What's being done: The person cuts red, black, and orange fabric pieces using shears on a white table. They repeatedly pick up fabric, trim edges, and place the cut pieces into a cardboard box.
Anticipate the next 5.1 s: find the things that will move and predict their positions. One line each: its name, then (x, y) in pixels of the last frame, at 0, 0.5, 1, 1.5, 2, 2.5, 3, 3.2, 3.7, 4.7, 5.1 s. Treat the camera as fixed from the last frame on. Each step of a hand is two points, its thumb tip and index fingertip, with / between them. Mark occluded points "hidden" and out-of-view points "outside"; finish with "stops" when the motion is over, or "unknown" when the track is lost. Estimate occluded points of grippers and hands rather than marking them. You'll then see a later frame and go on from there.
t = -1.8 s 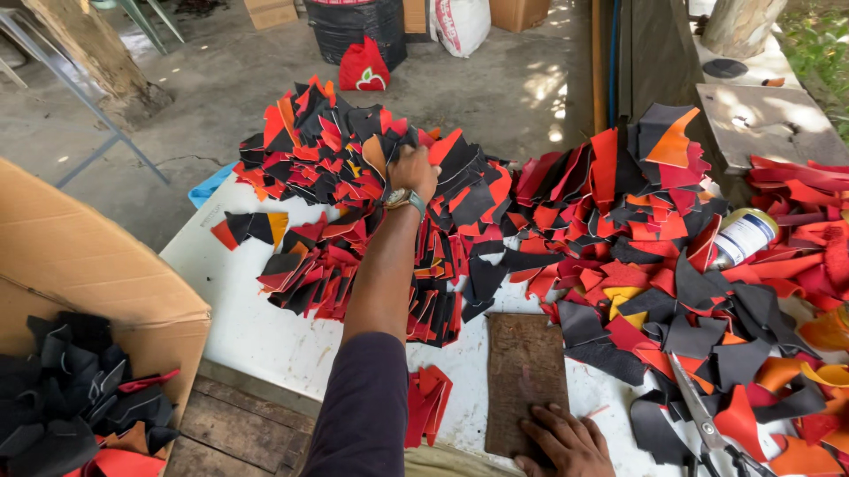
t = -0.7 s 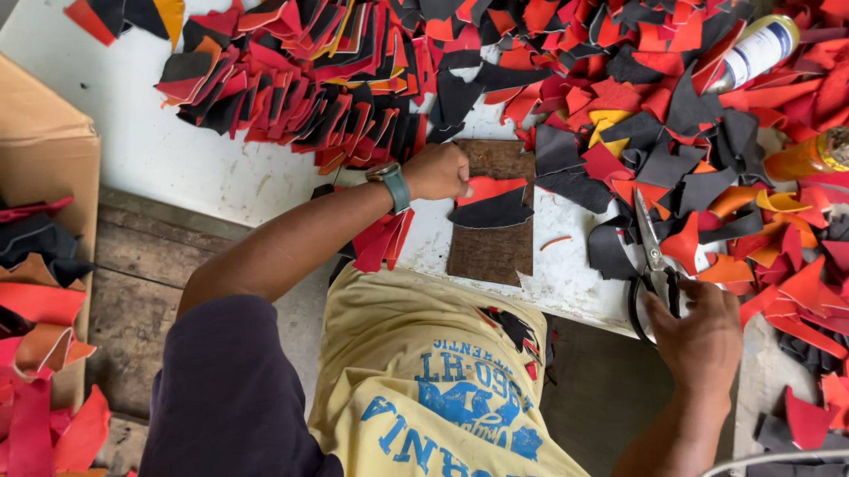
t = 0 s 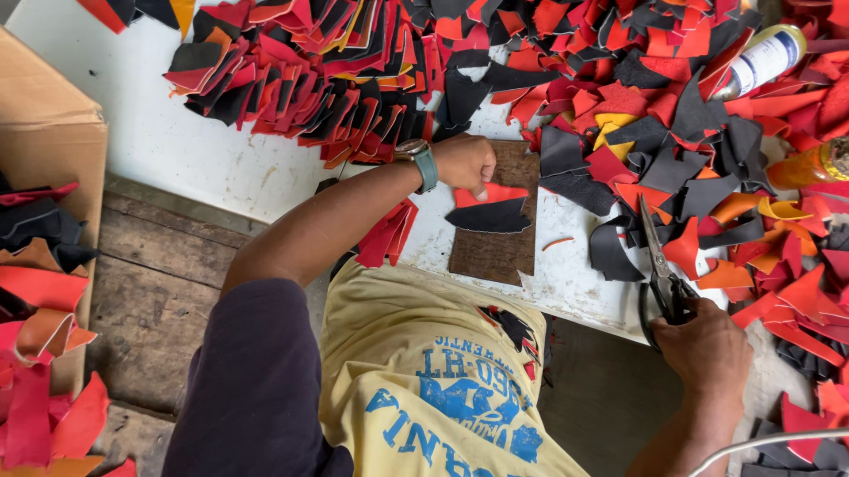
black and red fabric piece: (490, 209) (490, 210) (563, 214) (518, 228) (497, 219) (580, 225) (573, 240) (570, 240) (559, 259) (490, 212) (490, 210)
black-handled metal shears: (662, 276) (752, 306) (681, 229) (659, 235) (652, 286) (592, 293) (571, 297) (568, 300) (561, 309) (694, 281) (694, 281)
left hand: (480, 200)/(479, 182) (486, 198)/(485, 181) (541, 226)/(554, 199) (514, 218)/(516, 202) (497, 206)/(495, 196) (562, 220)/(595, 209) (551, 233)/(593, 221) (550, 234)/(592, 224) (550, 252)/(582, 241) (495, 202)/(512, 178) (495, 204)/(507, 183)
right hand: (659, 322)/(686, 309) (678, 314)/(681, 319) (583, 243)/(602, 246) (583, 260)/(593, 264) (602, 304)/(600, 310) (561, 324)/(556, 325) (540, 323)/(542, 321) (537, 319)/(537, 326) (533, 320)/(533, 326) (688, 307)/(720, 297) (554, 234)/(550, 206)

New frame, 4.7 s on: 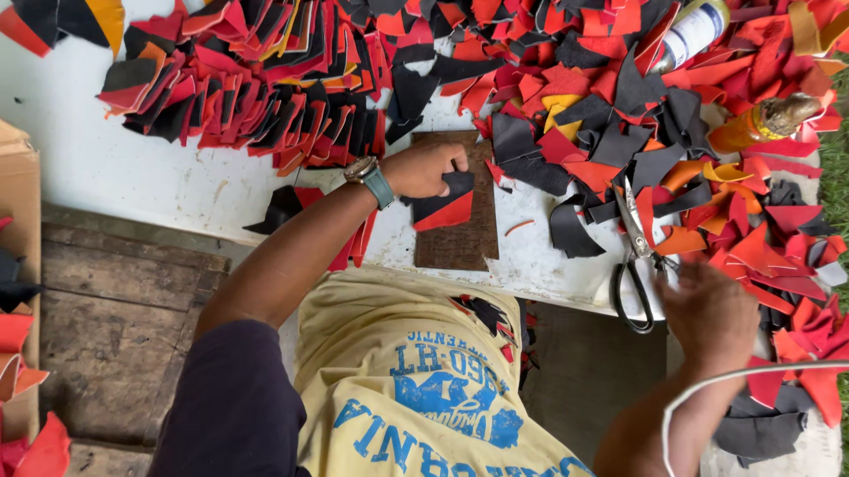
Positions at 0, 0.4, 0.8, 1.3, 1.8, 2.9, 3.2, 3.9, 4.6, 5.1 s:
black and red fabric piece: (443, 201) (443, 200) (441, 200) (433, 202) (438, 201) (453, 191) (455, 189) (455, 189) (445, 190) (447, 188)
orange-red triangular fabric piece: (593, 176) (593, 176) (593, 176) (593, 176) (593, 176) (593, 176) (593, 169) (622, 148) (503, 167) (502, 199)
left hand: (447, 191)/(461, 166) (447, 193)/(456, 171) (447, 190)/(459, 171) (439, 187)/(448, 172) (446, 186)/(451, 170) (457, 224)/(471, 199) (455, 224)/(472, 195) (457, 222)/(472, 196) (455, 221)/(459, 201) (456, 220)/(461, 198)
right hand: (639, 272)/(668, 259) (504, 216)/(497, 189) (498, 318)/(515, 316) (451, 272)/(456, 239) (453, 271)/(450, 230) (596, 234)/(594, 224) (614, 182)/(605, 153) (643, 139)/(653, 136) (506, 191)/(523, 170) (509, 199)/(519, 196)

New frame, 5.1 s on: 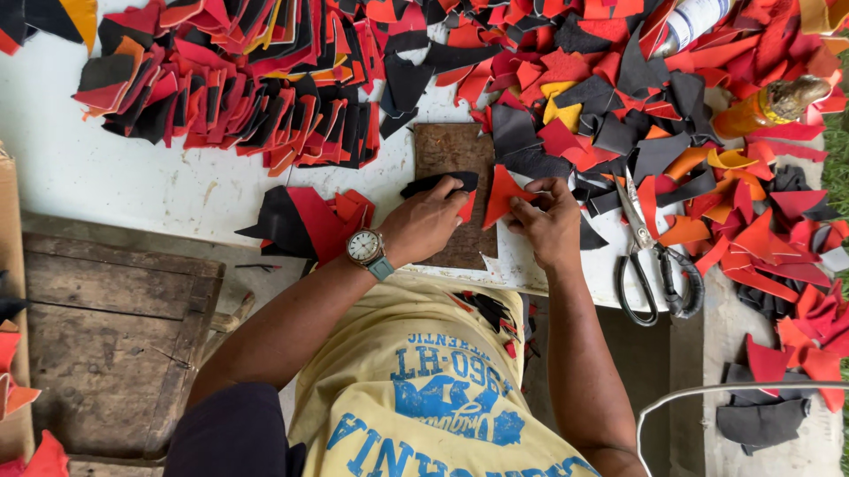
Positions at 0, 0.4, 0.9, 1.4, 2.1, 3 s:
orange-red triangular fabric piece: (504, 196) (489, 206) (501, 200) (550, 235) (582, 231) (582, 231)
pointed black and red fabric strip: (462, 60) (462, 60) (462, 60) (462, 60) (462, 60) (469, 36)
left hand: (458, 222)/(462, 199) (459, 220)/(462, 197) (461, 222)/(466, 200) (465, 225)/(469, 202) (471, 95)/(472, 78) (508, 2)/outside
right hand: (513, 198)/(523, 195) (505, 215)/(509, 195) (528, 221)/(530, 211) (572, 262)/(572, 245) (596, 253)/(606, 233) (606, 245)/(608, 231)

